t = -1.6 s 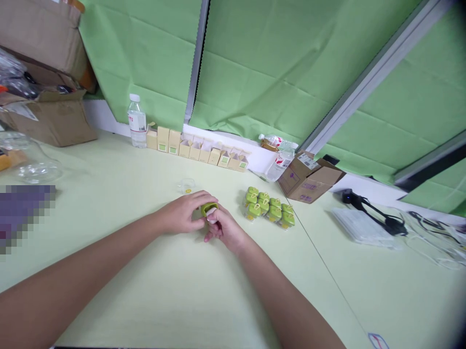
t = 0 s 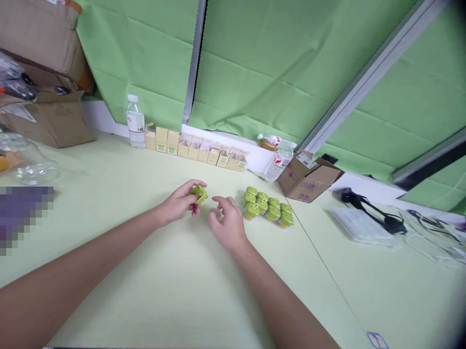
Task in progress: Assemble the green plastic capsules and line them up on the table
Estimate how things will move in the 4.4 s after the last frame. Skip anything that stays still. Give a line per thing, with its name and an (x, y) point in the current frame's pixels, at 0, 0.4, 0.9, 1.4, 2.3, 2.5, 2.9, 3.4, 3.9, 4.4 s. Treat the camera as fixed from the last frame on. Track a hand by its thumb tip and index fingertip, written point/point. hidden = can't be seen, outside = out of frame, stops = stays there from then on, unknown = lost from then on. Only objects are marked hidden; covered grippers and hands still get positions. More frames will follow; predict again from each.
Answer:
green plastic capsule cap: (199, 194) (203, 200) (204, 198) (202, 206) (201, 210) (201, 209) (200, 207) (212, 207) (205, 209) (192, 221)
small ring-topped plastic stick: hidden (210, 202) (197, 196) (210, 206) (209, 208) (211, 205) (207, 202) (199, 202) (195, 198) (192, 194)
left hand: (201, 197)/(206, 187) (204, 204)/(213, 193) (206, 202)/(208, 199) (206, 210)/(211, 208) (207, 214)/(212, 212) (206, 212)/(212, 210) (199, 208)/(202, 213) (198, 202)/(198, 205) (196, 196)/(196, 201) (193, 194)/(193, 200)
right hand: (214, 212)/(211, 200) (210, 208)/(207, 200) (215, 204)/(210, 199) (213, 207)/(206, 205) (208, 211)/(205, 210) (208, 210)/(206, 206) (200, 222)/(206, 203) (208, 217)/(208, 202) (205, 221)/(207, 204) (193, 230)/(198, 211)

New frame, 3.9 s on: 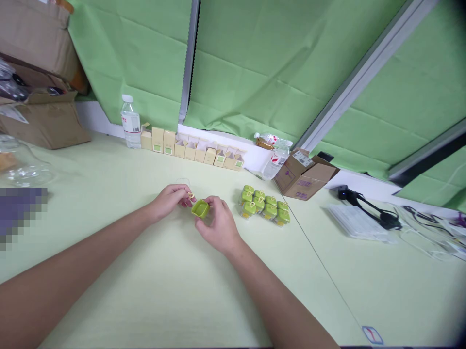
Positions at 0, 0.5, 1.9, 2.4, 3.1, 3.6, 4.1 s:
green plastic capsule cap: (200, 208) (188, 220) (196, 206) (201, 212) (203, 210) (210, 199) (207, 203)
small ring-topped plastic stick: (191, 197) (187, 193) (204, 205) hidden hidden hidden (198, 202)
left hand: (191, 195)/(192, 200) (189, 193)/(188, 199) (200, 212)/(204, 206) (200, 210)/(211, 209) (199, 210)/(214, 208) (201, 209)/(214, 192) (200, 202)/(203, 205)
right hand: (201, 219)/(202, 203) (189, 229)/(194, 210) (205, 209)/(201, 206) (208, 211)/(202, 216) (208, 208)/(204, 217) (212, 204)/(207, 203) (209, 206)/(205, 203)

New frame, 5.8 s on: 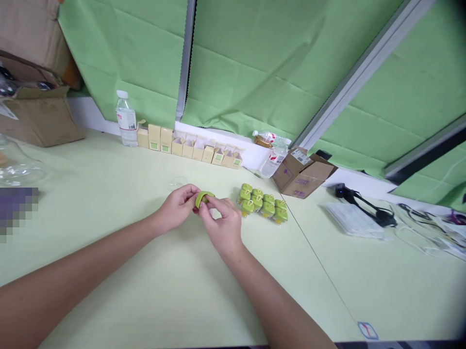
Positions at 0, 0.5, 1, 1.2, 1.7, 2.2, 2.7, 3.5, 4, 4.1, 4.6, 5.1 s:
green plastic capsule cap: (202, 199) (203, 198) (200, 192) (198, 185) (194, 182) (195, 186) (195, 188) (195, 195) (195, 198) stops
white plastic capsule insert: hidden hidden (209, 210) (208, 210) (210, 199) (208, 198) (208, 195) (201, 199) stops
small ring-topped plastic stick: hidden hidden (199, 193) hidden hidden hidden (188, 195) hidden hidden hidden hidden hidden
left hand: (204, 196)/(203, 199) (204, 197)/(202, 199) (201, 193)/(199, 194) (196, 184)/(195, 189) (190, 181)/(188, 187) (191, 182)/(190, 187) (194, 183)/(193, 189) (196, 188)/(190, 192) (198, 192)/(191, 197) stops
right hand: (205, 205)/(199, 202) (207, 206)/(201, 202) (207, 213)/(210, 190) (209, 218)/(204, 202) (206, 204)/(212, 191) (205, 205)/(212, 192) (206, 202)/(213, 190) (200, 204)/(205, 191) (201, 204)/(203, 196) (201, 204)/(203, 197) (200, 205)/(199, 198) (201, 205)/(198, 198)

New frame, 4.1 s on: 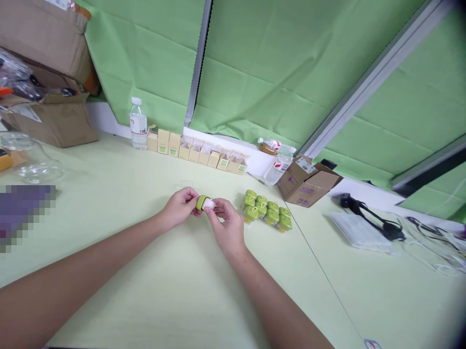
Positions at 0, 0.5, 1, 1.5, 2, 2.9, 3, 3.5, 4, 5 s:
green plastic capsule cap: (202, 203) (201, 204) (202, 203) (204, 201) (206, 199) (206, 201) (205, 200) (202, 200) (204, 198) (210, 208)
small ring-topped plastic stick: hidden hidden hidden hidden (203, 206) (198, 206) (198, 206) (195, 205) (198, 193) (217, 204)
clear capsule cup with yellow base: (186, 186) (186, 186) (186, 186) (186, 186) (186, 186) (186, 186) (186, 186) (186, 186) (186, 186) (188, 197)
left hand: (206, 197)/(198, 201) (204, 199)/(197, 200) (203, 199)/(197, 200) (204, 194)/(206, 196) (206, 197)/(212, 198) (208, 199)/(212, 199) (206, 196)/(210, 199) (203, 192)/(207, 201) (205, 197)/(206, 202) (197, 205)/(194, 183)
right hand: (208, 209)/(210, 202) (208, 210)/(206, 203) (209, 210)/(206, 203) (210, 209)/(211, 201) (211, 207)/(214, 199) (211, 207)/(217, 201) (211, 207)/(218, 200) (208, 208)/(215, 200) (215, 206)/(212, 201) (217, 204)/(213, 205)

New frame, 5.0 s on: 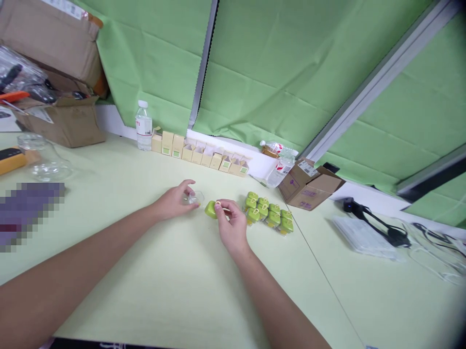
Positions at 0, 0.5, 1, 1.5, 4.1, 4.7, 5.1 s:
green plastic capsule cap: (212, 208) (207, 210) (215, 212) (257, 233) (269, 226) hidden hidden
small ring-topped plastic stick: (218, 205) (211, 205) (220, 208) (265, 228) hidden hidden hidden
clear capsule cup with yellow base: (191, 198) (199, 213) (214, 221) (252, 241) (280, 249) hidden hidden
left hand: (199, 205)/(196, 184) (208, 222)/(213, 198) (209, 218)/(212, 199) (206, 216)/(210, 204) outside (201, 201)/(203, 202) (204, 207)/(206, 208)
right hand: (218, 204)/(214, 206) (212, 208)/(207, 207) (219, 207)/(215, 209) (265, 230)/(263, 232) (218, 218)/(216, 227) (272, 211)/(271, 213) (269, 219)/(268, 222)

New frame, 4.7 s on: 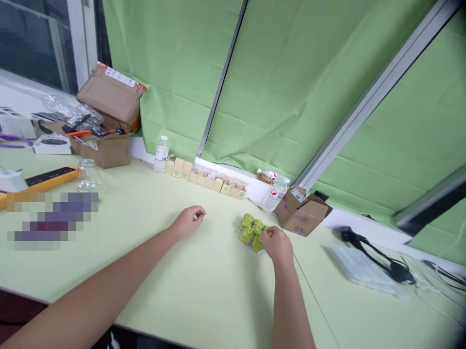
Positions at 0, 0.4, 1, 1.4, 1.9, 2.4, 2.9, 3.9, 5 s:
green capsule cap with white insert: hidden hidden (260, 242) (231, 231) (213, 233) (227, 230) (225, 227) (223, 231) (219, 227)
clear capsule cup with yellow base: hidden hidden (256, 250) (229, 240) (208, 237) (198, 214) (198, 216) (191, 216) (191, 216)
left hand: (203, 217)/(205, 218) (205, 222)/(207, 224) (205, 224)/(207, 227) (213, 224)/(214, 222) (215, 246)/(221, 230) (206, 219)/(203, 212) (207, 220)/(209, 209) (216, 235)/(221, 227) (215, 235)/(226, 219)
right hand: (265, 231)/(264, 233) (262, 239)/(262, 241) (264, 237)/(264, 243) (238, 228)/(237, 231) (218, 228)/(217, 229) (232, 225)/(232, 225) (229, 223)/(225, 224) (226, 225)/(221, 226) (219, 233)/(221, 219)

